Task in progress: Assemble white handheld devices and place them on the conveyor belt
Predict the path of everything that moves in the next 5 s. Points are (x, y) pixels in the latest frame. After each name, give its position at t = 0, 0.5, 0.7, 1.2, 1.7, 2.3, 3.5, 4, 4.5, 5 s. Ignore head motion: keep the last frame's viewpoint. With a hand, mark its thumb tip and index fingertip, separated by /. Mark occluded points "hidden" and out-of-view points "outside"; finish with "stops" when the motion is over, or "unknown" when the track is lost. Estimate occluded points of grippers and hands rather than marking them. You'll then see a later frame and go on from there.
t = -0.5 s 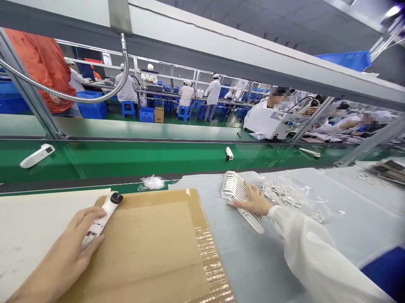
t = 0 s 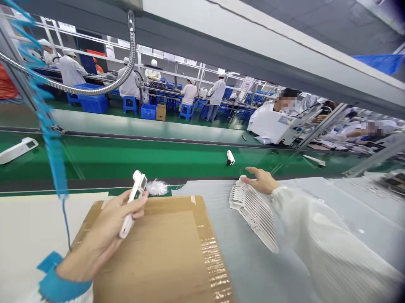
white handheld thermometer: (133, 202) (115, 196) (106, 189) (128, 192) (142, 204) (135, 198) (95, 189) (165, 213) (130, 191) (147, 201)
white handheld thermometer: (230, 157) (215, 160) (196, 152) (98, 267) stops
white plastic cover: hidden hidden hidden hidden hidden hidden hidden hidden (252, 213) (177, 206)
left hand: (149, 196)/(147, 195) (130, 189)/(131, 194) (120, 186)/(119, 192) (134, 200)/(136, 197) (145, 214)/(152, 202) (138, 209)/(147, 195) (110, 190)/(108, 192) (152, 227)/(163, 214) (123, 203)/(129, 194) (157, 206)/(158, 213)

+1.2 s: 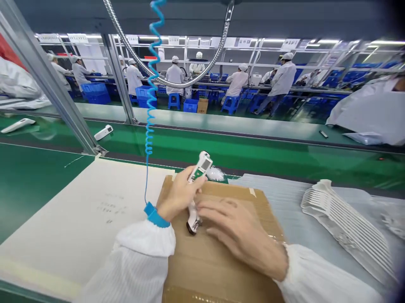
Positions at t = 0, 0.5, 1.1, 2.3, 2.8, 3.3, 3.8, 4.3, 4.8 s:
white handheld thermometer: (199, 170) (211, 182) (206, 176) (174, 164) (231, 195) (197, 171) (218, 180) (205, 178) (213, 182)
white plastic cover: hidden hidden hidden hidden hidden (346, 226) (249, 190) (220, 189) (225, 193)
left hand: (206, 177)/(204, 176) (216, 190)/(218, 183) (209, 185)/(214, 176) (185, 166)/(181, 167) (219, 204)/(227, 196) (193, 179)/(194, 173) (231, 185)/(226, 193) (222, 186)/(214, 185) (228, 195)/(216, 192)
right hand: (209, 223)/(196, 216) (229, 180)/(227, 188) (219, 165)/(215, 169) (206, 212)/(186, 212) (343, 224)/(346, 228) (332, 226)/(339, 234) (253, 182)/(249, 174) (232, 181)/(222, 170) (235, 185)/(223, 180)

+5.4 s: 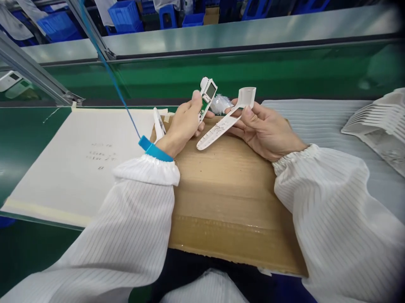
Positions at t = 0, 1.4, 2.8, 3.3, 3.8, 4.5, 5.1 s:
white handheld thermometer: (205, 99) (303, 82) (254, 69) (168, 77) (52, 51) stops
white handheld thermometer: (159, 125) (159, 125) (159, 125) (159, 125) (158, 134) (229, 109) (222, 111)
white plastic cover: (226, 121) (304, 89) (254, 69) (168, 77) (52, 51) stops
left hand: (206, 83)/(210, 108) (252, 136)/(239, 127) (218, 99)/(223, 127) (173, 87)/(171, 86) (152, 130)/(166, 123) (226, 117)/(229, 119) (216, 120)/(218, 120)
right hand: (242, 104)/(234, 104) (271, 92)/(271, 101) (268, 82)/(248, 89) (257, 92)/(246, 95) (252, 93)/(248, 94) (253, 100)/(252, 95) (240, 110)/(240, 123)

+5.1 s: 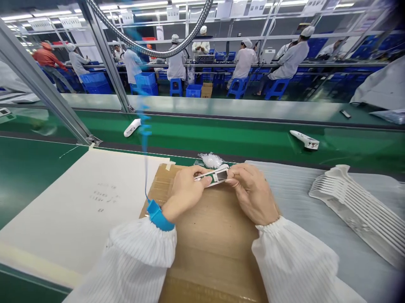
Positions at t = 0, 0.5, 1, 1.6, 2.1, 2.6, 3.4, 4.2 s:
white handheld thermometer: (213, 177) (186, 156) (207, 167) (206, 165) (198, 155) (224, 168) (221, 175) (229, 177)
white plastic cover: hidden hidden (339, 209) (271, 181) (218, 171) (219, 173) (218, 179) (226, 182)
left hand: (209, 178)/(211, 178) (192, 152)/(193, 159) (218, 169)/(216, 169) (229, 182)/(217, 165) (199, 158)/(202, 157) (220, 176)/(218, 166) (231, 180)/(222, 163) (235, 189)/(227, 169)
right hand: (226, 177)/(227, 184) (217, 164)/(218, 163) (341, 212)/(351, 217) (267, 177)/(270, 173) (228, 167)/(223, 159) (234, 169)/(227, 160) (237, 162)/(227, 165) (243, 160)/(236, 167)

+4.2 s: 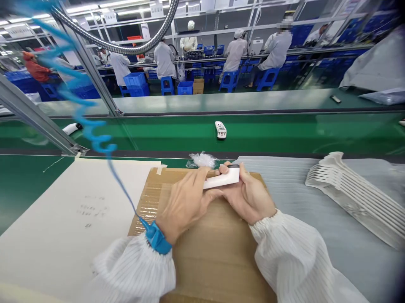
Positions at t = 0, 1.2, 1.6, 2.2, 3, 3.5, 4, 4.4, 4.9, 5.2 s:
white handheld thermometer: (220, 178) (164, 117) (77, 135) stops
white handheld thermometer: (220, 130) (220, 130) (217, 121) hidden (195, 184) (145, 173) (153, 172) (164, 174) (180, 160) (208, 173)
white plastic cover: (220, 182) hidden (77, 135) stops
white plastic cover: hidden hidden hidden hidden hidden hidden (349, 200) (238, 175) (207, 173) (214, 174)
left hand: (228, 190)/(219, 168) (178, 123)/(173, 126) (205, 130)/(198, 132) (191, 164)/(187, 149) (208, 189)/(211, 189) (184, 160)/(186, 162) (194, 167)/(192, 171) (208, 167)/(204, 173) (195, 162)/(199, 164) (216, 177)/(218, 167)
right hand: (234, 158)/(227, 166) (229, 162)/(221, 160) (232, 161)/(222, 160) (234, 159)/(233, 150) (217, 176)/(215, 182) (205, 159)/(207, 161) (346, 198)/(361, 210) (245, 166)/(246, 165) (222, 168)/(217, 161) (226, 167)/(217, 163)

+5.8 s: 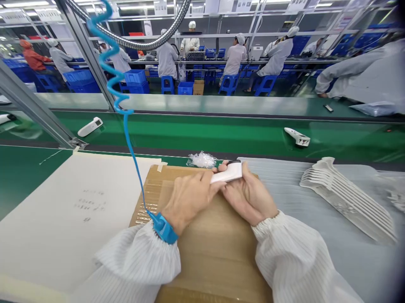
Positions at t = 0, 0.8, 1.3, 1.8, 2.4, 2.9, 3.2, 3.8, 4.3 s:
white handheld thermometer: (225, 174) (232, 178) (211, 174) (160, 128) (144, 128) stops
white handheld thermometer: (297, 136) (297, 136) (297, 136) (297, 136) (297, 136) (240, 154) (193, 169) (180, 176) (144, 160)
white plastic cover: (225, 177) (232, 180) (211, 174) (160, 128) (144, 128) stops
left hand: (226, 185)/(216, 174) (222, 185)/(220, 176) (202, 163)/(207, 175) (161, 135)/(163, 131) (184, 167)/(189, 162) (186, 168)/(192, 164) (212, 175)/(211, 163) (205, 177)/(209, 175) (174, 157)/(177, 163)
right hand: (242, 157)/(228, 166) (242, 164)/(241, 166) (232, 161)/(221, 160) (223, 169)/(221, 164) (235, 155)/(237, 152) unknown

